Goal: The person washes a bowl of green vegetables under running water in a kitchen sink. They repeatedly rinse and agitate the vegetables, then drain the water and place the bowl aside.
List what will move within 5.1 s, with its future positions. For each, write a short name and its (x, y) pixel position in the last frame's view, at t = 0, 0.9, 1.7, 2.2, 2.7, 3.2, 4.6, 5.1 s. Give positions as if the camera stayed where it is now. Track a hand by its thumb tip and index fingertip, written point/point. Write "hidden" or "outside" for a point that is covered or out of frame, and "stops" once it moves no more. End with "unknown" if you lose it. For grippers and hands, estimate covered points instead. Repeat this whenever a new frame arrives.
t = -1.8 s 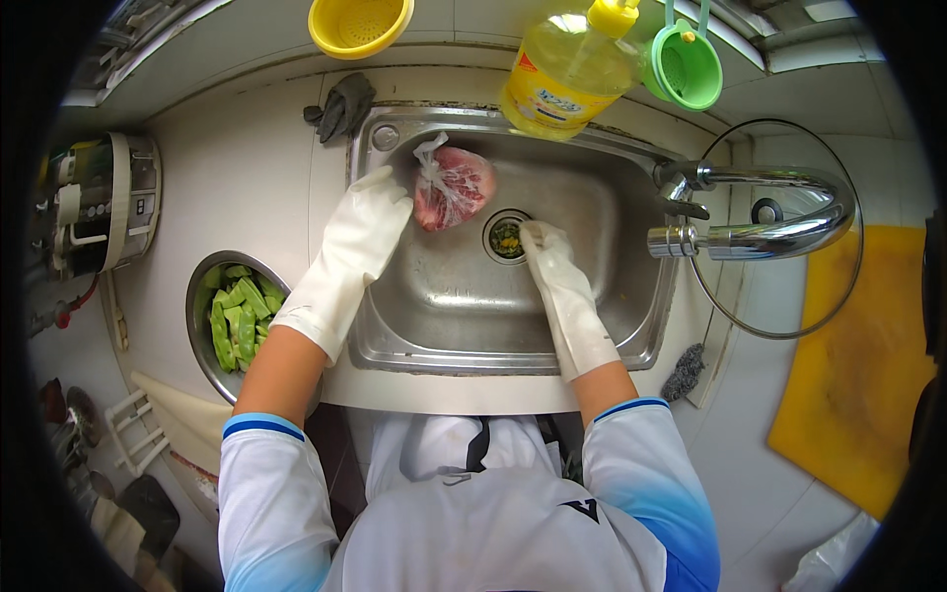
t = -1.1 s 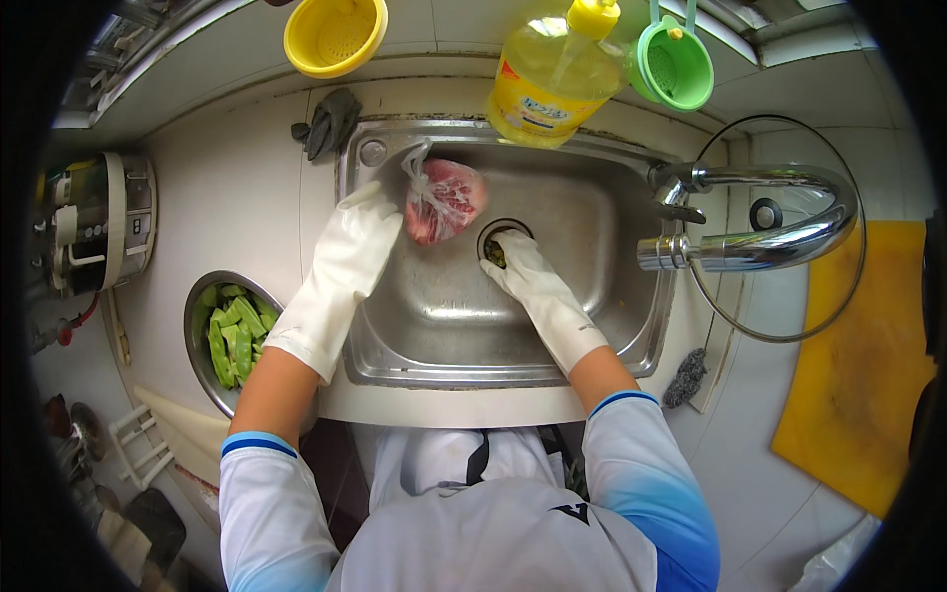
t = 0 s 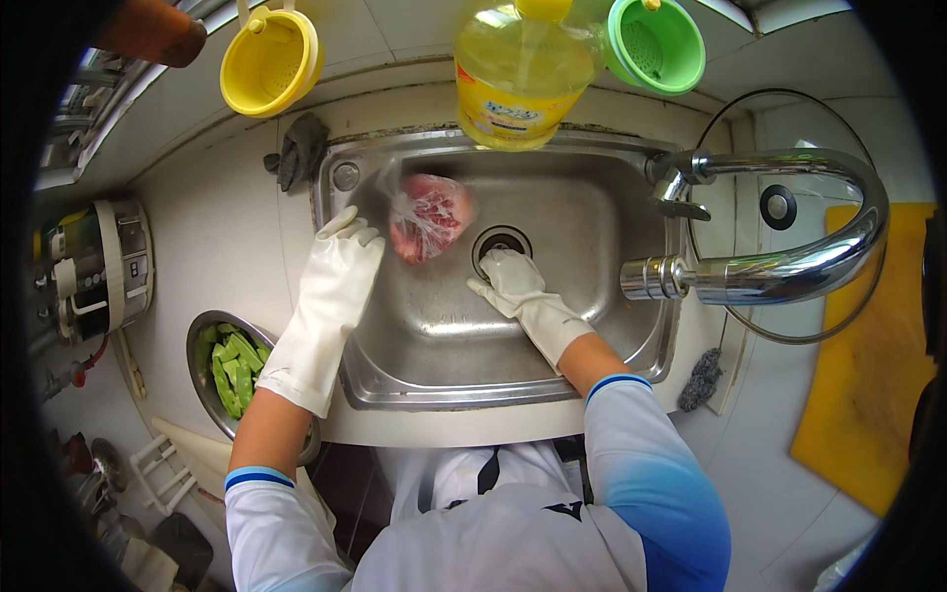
clump of vegetable scraps: hidden (566, 302) (566, 409) hidden hidden hidden hidden hidden
left hand: (373, 251)/(381, 245) (367, 243)/(371, 248) (452, 351)/(454, 330) (446, 368)/(447, 342) (468, 379)/(478, 356) (495, 388)/(500, 366) (484, 340)/(482, 328) (406, 225)/(391, 210)
right hand: (473, 285)/(489, 272) (574, 242)/(582, 289) (589, 398)/(576, 405) (594, 387)/(577, 367) (604, 393)/(591, 372) (665, 465)/(662, 435) (584, 212)/(554, 211) (617, 230)/(592, 219)

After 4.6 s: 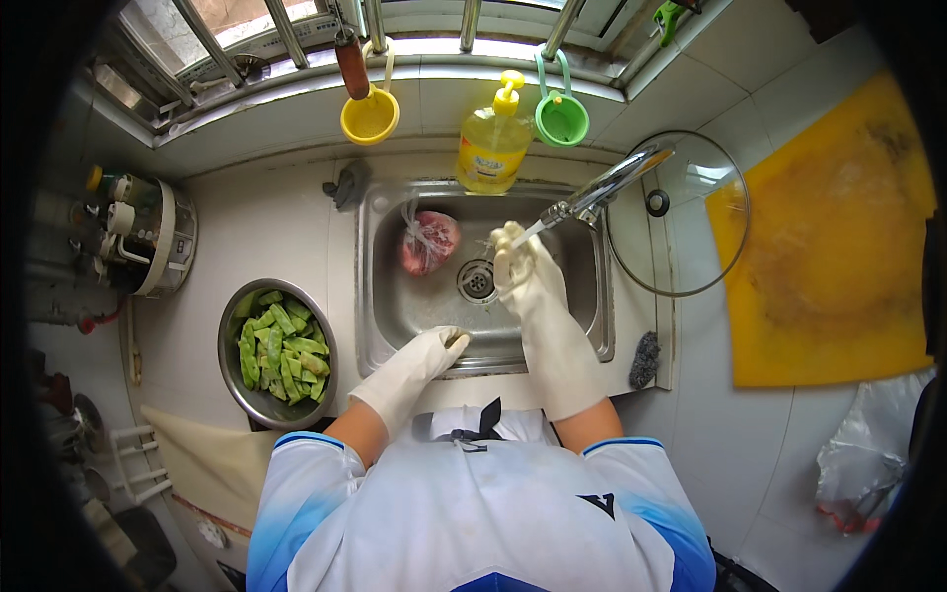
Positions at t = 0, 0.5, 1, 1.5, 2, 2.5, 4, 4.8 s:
raw meat in clear plastic bag: (429, 241) (429, 241) (444, 253) (439, 253) (443, 285) (478, 271) (472, 270) (485, 278)
left hand: (466, 339)/(464, 335) (409, 257)/(396, 248) (424, 265)/(424, 260) (406, 248)/(407, 252) (416, 272)/(434, 268) (460, 257)/(466, 246) (430, 240)/(492, 252) (447, 250)/(469, 251)
right hand: (532, 227)/(513, 227) (556, 243)/(540, 240) (487, 274)/(486, 277) (474, 249)/(479, 247) (447, 312)/(447, 303) (526, 273)/(494, 265) (506, 284)/(510, 269) (523, 261)/(482, 261)

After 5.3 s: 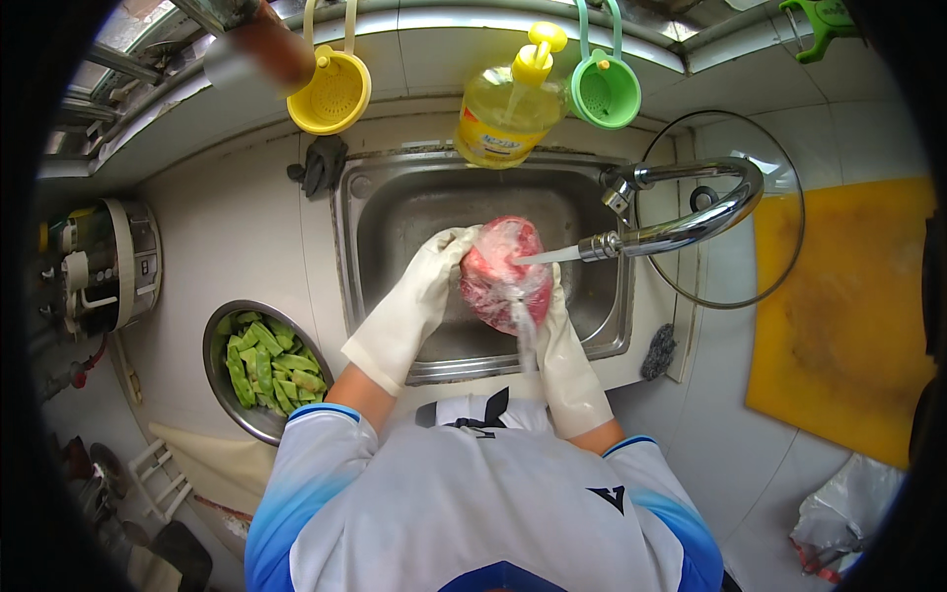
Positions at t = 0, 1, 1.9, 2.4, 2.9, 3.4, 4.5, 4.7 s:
raw meat in clear plastic bag: (505, 274) (439, 284) (430, 284) (429, 287) (432, 287) (441, 288) (456, 288) (457, 283)
left hand: (478, 231)/(495, 232) (431, 263)/(417, 244) (433, 303)/(431, 314) (427, 318)/(413, 333) (409, 277)/(415, 295) (430, 293)/(445, 276) (425, 278)/(417, 280) (413, 270)/(408, 281)
right hand: (557, 258)/(510, 248) (462, 285)/(454, 286) (460, 303)/(455, 285) (442, 287)/(441, 264) (453, 292)/(447, 267) (448, 322)/(460, 332) (496, 273)/(491, 275) (524, 272)/(513, 270)

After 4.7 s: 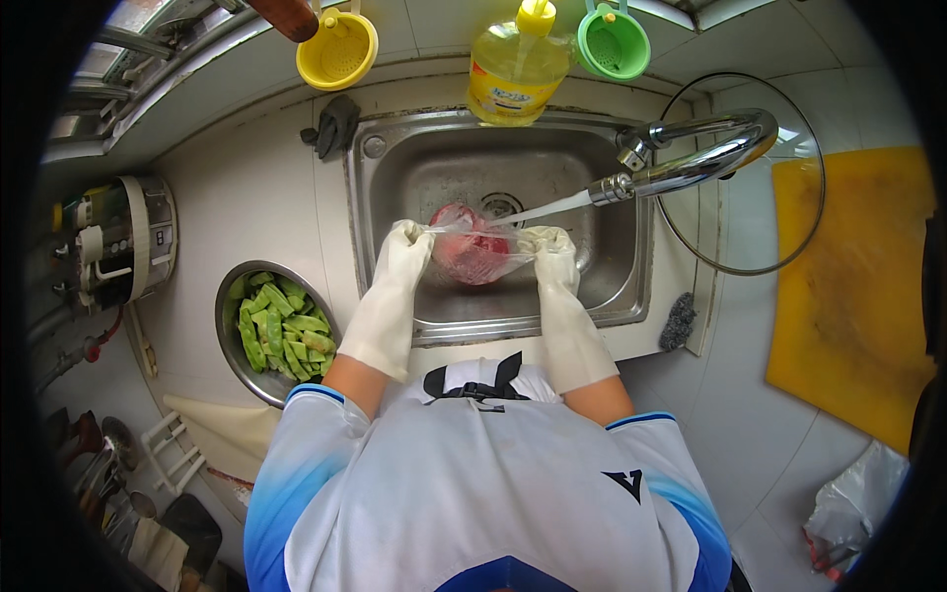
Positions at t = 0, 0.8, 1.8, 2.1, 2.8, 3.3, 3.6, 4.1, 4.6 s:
raw meat in clear plastic bag: (472, 246) (474, 250) (468, 245) (469, 246) (459, 245) (459, 245) (462, 249) (445, 245) (427, 241)
round steel bowl: (278, 332) (278, 332) (278, 332) (278, 332) (278, 332) (280, 333) (282, 329) (380, 278) (527, 227)
cut green vegetables: (281, 327) (281, 327) (281, 327) (281, 327) (281, 327) (284, 324) (286, 320) (381, 272) (525, 228)
left hand: (428, 233)/(423, 243) (445, 251)/(441, 227) (468, 252)/(441, 210) (462, 268)/(436, 226) (452, 288)/(470, 259) (298, 380)/(322, 355) (339, 377)/(324, 371) (350, 338)/(358, 315) (485, 263)/(490, 260)
right hand: (541, 236)/(530, 233) (554, 244)/(547, 243) (476, 256)/(504, 228) (491, 251)/(504, 229) (550, 257)/(530, 239) (532, 245)/(540, 226) (481, 227)/(508, 206) (445, 224)/(441, 216) (575, 246)/(579, 230)

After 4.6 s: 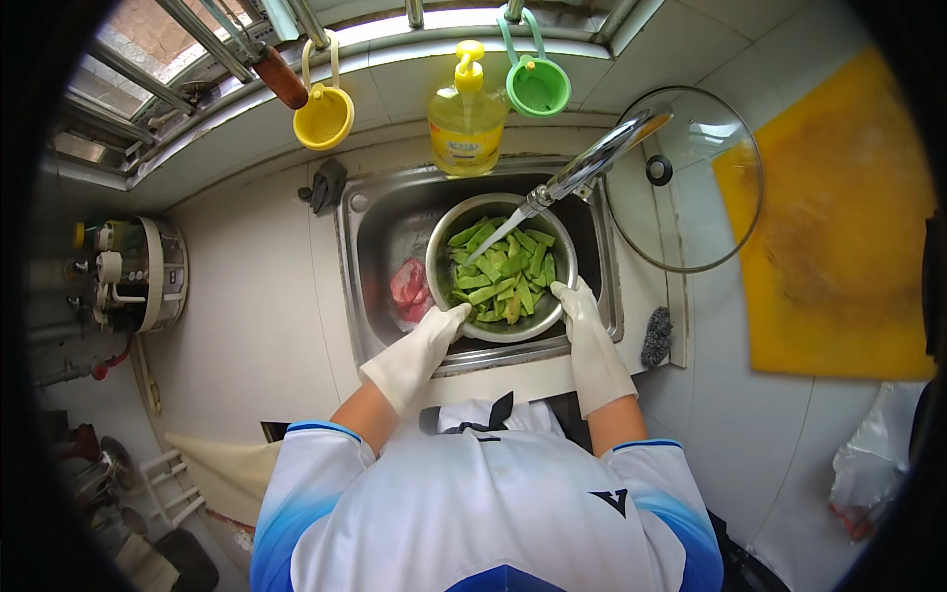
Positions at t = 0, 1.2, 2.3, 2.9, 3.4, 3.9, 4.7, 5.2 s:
left hand: (467, 305)/(473, 304) (439, 240)/(427, 228) (486, 289)/(478, 265) (485, 284)/(475, 251) (453, 259)/(450, 234) (506, 267)/(479, 232) (471, 258)/(458, 253) (461, 258)/(450, 260)
right hand: (552, 285)/(555, 270) (465, 290)/(459, 261) (489, 280)/(493, 266) (482, 264)/(479, 258) (487, 282)/(493, 248) (517, 239)/(516, 242) (481, 241)/(492, 226) (463, 293)/(475, 249)

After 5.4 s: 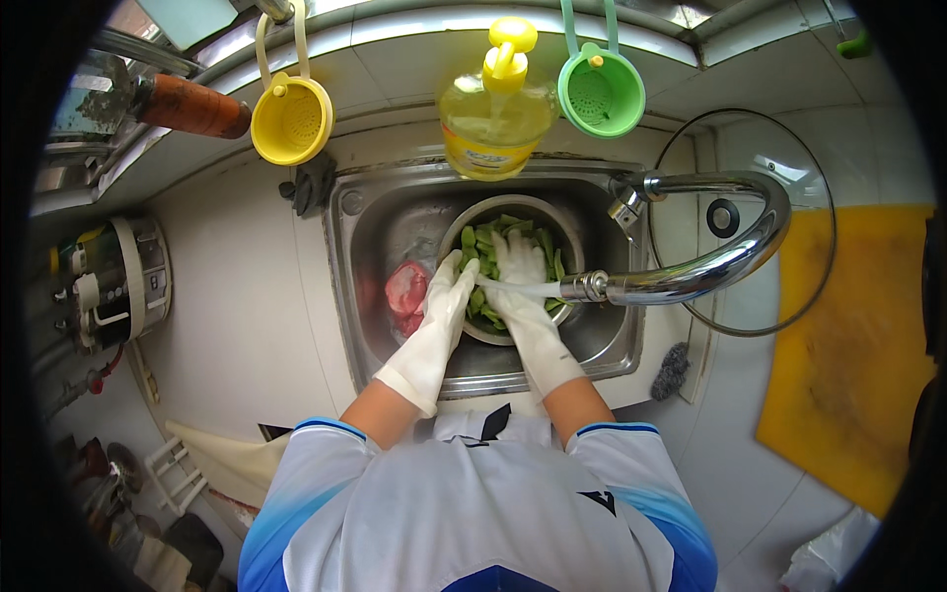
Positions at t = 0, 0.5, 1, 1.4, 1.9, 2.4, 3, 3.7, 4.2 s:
cut green vegetables: (505, 271) (506, 277) (512, 289) (499, 291) (511, 283) (508, 283) (509, 271) (516, 272) (506, 281)
left hand: (475, 264)/(457, 251) (496, 247)/(481, 238) (495, 307)/(489, 262) (494, 270)/(468, 236) (504, 283)/(474, 244) (488, 271)/(474, 245) (506, 246)/(495, 237) (504, 316)/(497, 246) (481, 293)/(468, 247)
right hand: (476, 275)/(497, 234) (516, 252)/(522, 234) (532, 277)/(530, 256) (481, 248)/(489, 240) (532, 257)/(547, 248) (522, 272)/(521, 257) (520, 251)/(515, 242) (523, 260)/(530, 245) (527, 267)/(535, 250)

